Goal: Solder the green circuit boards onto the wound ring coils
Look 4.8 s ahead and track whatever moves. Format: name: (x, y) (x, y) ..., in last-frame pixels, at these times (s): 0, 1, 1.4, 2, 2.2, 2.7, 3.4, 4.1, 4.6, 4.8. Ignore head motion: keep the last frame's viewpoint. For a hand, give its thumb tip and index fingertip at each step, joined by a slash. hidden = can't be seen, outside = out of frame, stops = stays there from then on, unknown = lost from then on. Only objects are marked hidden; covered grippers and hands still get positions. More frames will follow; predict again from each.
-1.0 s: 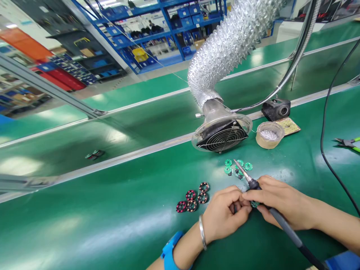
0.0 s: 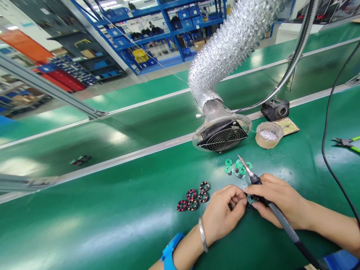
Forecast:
soldering iron: (270, 204) (306, 225) (302, 229) (301, 227) (301, 228) (269, 202) (271, 201) (274, 210) (301, 219) (297, 219)
left hand: (243, 201)/(246, 204) (245, 205)/(249, 210) (244, 205)/(249, 210) (244, 205)/(249, 209) (244, 205)/(249, 210) (244, 206)/(248, 211) (250, 206)/(249, 210) (249, 207)/(246, 209) (246, 210)/(247, 211) (246, 210)/(247, 211)
right hand: (259, 200)/(247, 195) (293, 223)/(278, 213) (286, 228)/(274, 224) (290, 227)/(276, 223) (293, 228)/(280, 226) (259, 200)/(245, 195) (259, 201)/(245, 194) (264, 204)/(249, 206) (289, 221)/(271, 215) (286, 221)/(270, 216)

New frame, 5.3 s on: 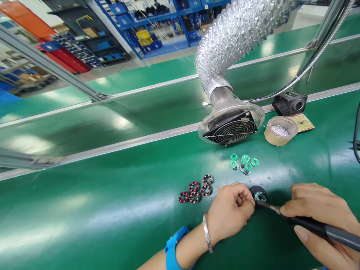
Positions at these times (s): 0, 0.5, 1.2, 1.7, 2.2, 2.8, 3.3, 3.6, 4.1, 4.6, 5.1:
soldering iron: (314, 227) (314, 227) (314, 226) (315, 230) (312, 214) (282, 198) (282, 205) (280, 210) (316, 222) (314, 225) (318, 224)
left hand: (251, 205)/(251, 208) (251, 205)/(251, 208) (250, 205)/(252, 208) (249, 204)/(252, 208) (249, 203)/(251, 208) (261, 208)/(260, 195) (256, 203)/(255, 208) (250, 203)/(251, 207) (248, 204)/(251, 208) stops
right hand: (297, 225)/(284, 224) (297, 226)/(282, 223) (298, 227)/(282, 223) (301, 222)/(285, 222) (295, 211)/(280, 200) (265, 196)/(257, 191) (269, 200)/(258, 200) (270, 205)/(255, 206) (299, 222)/(278, 209) (300, 227)/(285, 224) (305, 225)/(287, 220)

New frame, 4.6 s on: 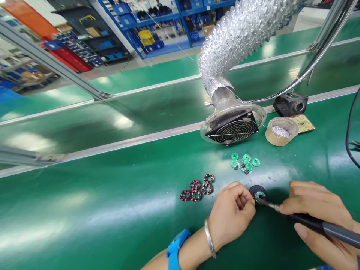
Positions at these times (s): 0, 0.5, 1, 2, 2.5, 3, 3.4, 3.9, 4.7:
soldering iron: (314, 224) (317, 222) (284, 205) (285, 203) (283, 201) (284, 198) (284, 199) (283, 200) (285, 198)
ring coil with green circuit board: (259, 198) (260, 197) (260, 199) (259, 198) (261, 199) (264, 224) stops
wound ring coil: (207, 189) (207, 189) (207, 189) (207, 189) (207, 189) (207, 189) (208, 190) (223, 190) (252, 194)
left hand: (248, 203)/(252, 207) (248, 204)/(252, 207) (248, 204)/(252, 207) (250, 200)/(253, 198) (260, 208)/(262, 204) (267, 240)/(265, 232) (202, 199)/(211, 196) (221, 201)/(226, 187) (259, 203)/(257, 190)
right hand: (300, 226)/(285, 222) (305, 223)/(288, 218) (268, 204)/(259, 196) (267, 201)/(260, 194) (267, 200)/(259, 193) (270, 194)/(260, 189) (270, 196)/(259, 191) (269, 197)/(258, 191) (271, 189)/(260, 183)

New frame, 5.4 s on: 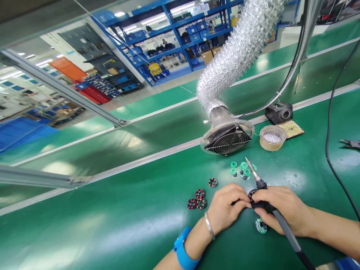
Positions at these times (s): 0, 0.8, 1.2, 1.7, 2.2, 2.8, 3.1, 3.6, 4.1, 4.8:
soldering iron: (272, 207) (284, 187) (284, 186) (281, 196) (284, 190) (271, 199) (269, 200) (269, 201) (272, 201) (301, 214)
round green circuit board: hidden hidden hidden (254, 187) (259, 183) (254, 202) (253, 202) (254, 201) stops
left hand: (251, 201)/(251, 205) (241, 180)/(246, 179) (242, 173)/(246, 173) (252, 185)/(252, 191) (245, 201)/(252, 190) (253, 207)/(255, 197) (247, 202)/(248, 202) (248, 203)/(250, 204) (248, 201)/(250, 205) (245, 201)/(248, 206)
right hand: (261, 204)/(254, 202) (267, 186)/(263, 179) (267, 184)/(263, 177) (264, 190)/(258, 183) (265, 189)/(260, 179) (261, 204)/(250, 196) (261, 204)/(250, 200) (261, 202)/(248, 200) (263, 202)/(249, 197) (285, 215)/(266, 200)

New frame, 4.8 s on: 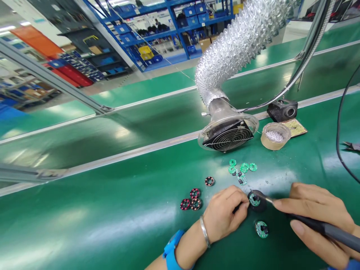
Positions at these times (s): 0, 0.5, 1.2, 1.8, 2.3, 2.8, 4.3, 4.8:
soldering iron: (312, 224) (305, 224) (302, 210) (273, 208) (275, 214) (304, 219) (291, 206) (275, 205)
left hand: (245, 203)/(248, 208) (246, 203)/(248, 207) (245, 203)/(249, 207) (250, 206)/(251, 210) (247, 206)/(246, 209) (245, 207)/(247, 209) (260, 210)/(254, 197) (256, 212)/(250, 206)
right hand: (292, 222)/(273, 207) (289, 224)/(273, 216) (282, 207)/(269, 194) (263, 201)/(248, 199) (265, 207)/(248, 205) (287, 219)/(269, 206) (273, 197)/(262, 193) (263, 202)/(251, 196)

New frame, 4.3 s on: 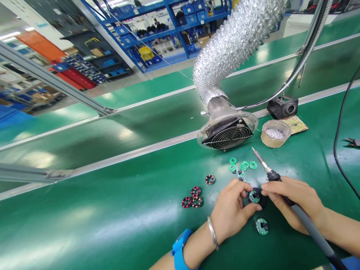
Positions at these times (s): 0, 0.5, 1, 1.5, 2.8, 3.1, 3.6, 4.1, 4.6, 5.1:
soldering iron: (290, 202) (274, 202) (276, 204) (274, 207) (301, 214) (301, 214) (285, 201) (283, 199) (276, 199) (278, 193)
wound ring coil: (254, 198) (256, 199) hidden hidden (256, 198) (256, 198) (256, 198) (262, 198) (255, 198) (256, 197)
round green circuit board: (254, 197) (256, 198) hidden hidden (256, 197) (256, 197) (256, 196) (263, 197) (255, 196) (256, 196)
left hand: (260, 208)/(254, 194) (256, 210)/(250, 203) (255, 201)/(251, 206) (251, 204)/(250, 207) (246, 203)/(249, 208) (246, 203)/(249, 208) (246, 204)/(250, 207) (254, 201)/(256, 201) (250, 202)/(251, 197) (256, 204)/(258, 203)
right hand: (272, 195)/(261, 191) (263, 200)/(250, 194) (265, 200)/(251, 198) (265, 204)/(250, 202) (289, 216)/(276, 214) (289, 214)/(276, 212) (268, 198)/(256, 189) (268, 200)/(258, 193) (262, 200)/(253, 194) (267, 192)/(255, 189)

